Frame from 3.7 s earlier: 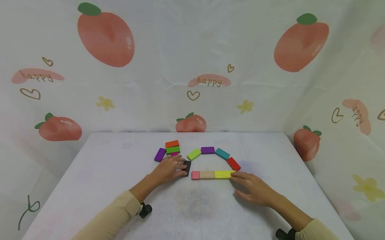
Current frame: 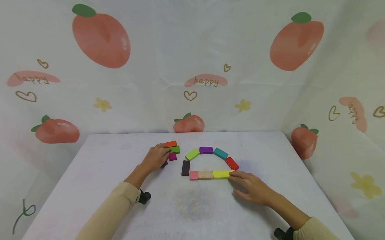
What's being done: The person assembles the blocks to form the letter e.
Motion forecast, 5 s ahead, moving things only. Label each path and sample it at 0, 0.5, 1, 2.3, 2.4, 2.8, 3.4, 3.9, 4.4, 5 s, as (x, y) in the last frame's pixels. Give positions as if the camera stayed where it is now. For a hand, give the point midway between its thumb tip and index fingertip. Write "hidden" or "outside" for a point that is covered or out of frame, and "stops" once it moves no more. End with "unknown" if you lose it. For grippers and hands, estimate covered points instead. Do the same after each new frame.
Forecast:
green rectangular block: (174, 150) (173, 150) (173, 150) (179, 175) (179, 178) (181, 182) (183, 185) (183, 186) (184, 185) (187, 185)
left hand: (168, 153) (167, 154) (167, 153) (171, 177) (172, 179) (174, 185) (176, 191) (178, 193) (181, 194) (185, 194)

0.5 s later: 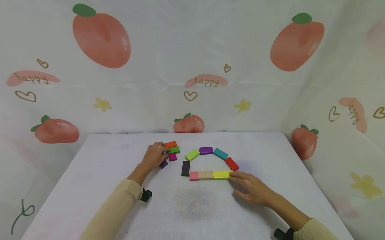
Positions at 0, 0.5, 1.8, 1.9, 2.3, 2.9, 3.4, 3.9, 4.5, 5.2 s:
green rectangular block: (173, 150) (173, 150) (179, 175) (179, 178) (181, 182) (183, 186) (183, 186) (184, 186) (187, 186) (188, 185)
left hand: (167, 154) (167, 153) (171, 177) (172, 179) (174, 186) (175, 191) (177, 194) (181, 194) (185, 194) (185, 193)

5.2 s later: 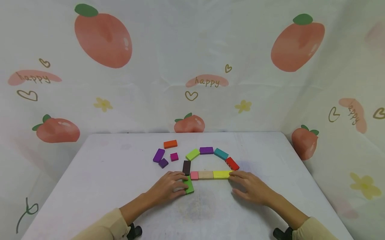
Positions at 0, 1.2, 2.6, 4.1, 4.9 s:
purple rectangular block: (159, 155) (159, 155) (159, 154) (173, 166) (198, 196)
left hand: (186, 192) (186, 192) (155, 160) (166, 169) (190, 200)

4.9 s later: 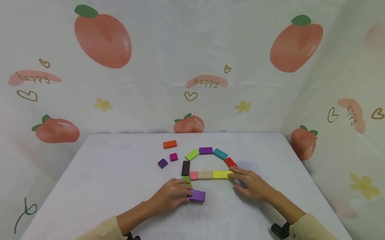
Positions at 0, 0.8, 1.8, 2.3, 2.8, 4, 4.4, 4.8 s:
left hand: (189, 200) (191, 204) (191, 201) (191, 201) (183, 180) (163, 146) stops

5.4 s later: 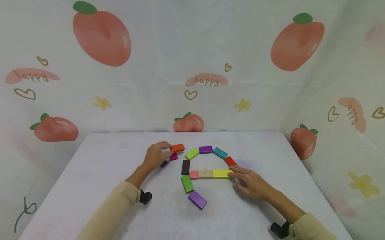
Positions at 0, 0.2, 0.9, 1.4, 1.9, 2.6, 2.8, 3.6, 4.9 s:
orange rectangular block: (177, 148) (185, 152) (210, 185) (218, 203) (218, 205) stops
left hand: (170, 151) (177, 155) (203, 187) (212, 205) (211, 208) (211, 209) (210, 209) (202, 193) (162, 159)

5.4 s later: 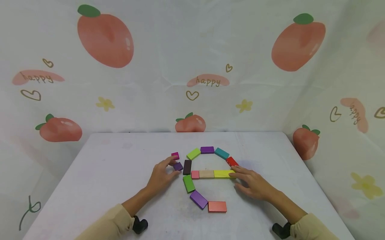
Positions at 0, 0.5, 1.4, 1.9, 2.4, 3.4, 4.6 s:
small dark purple square block: (177, 167) (207, 185) (232, 204) (232, 206) stops
left hand: (177, 166) (207, 184) (235, 206) (235, 209) (234, 209) (222, 191) (173, 153)

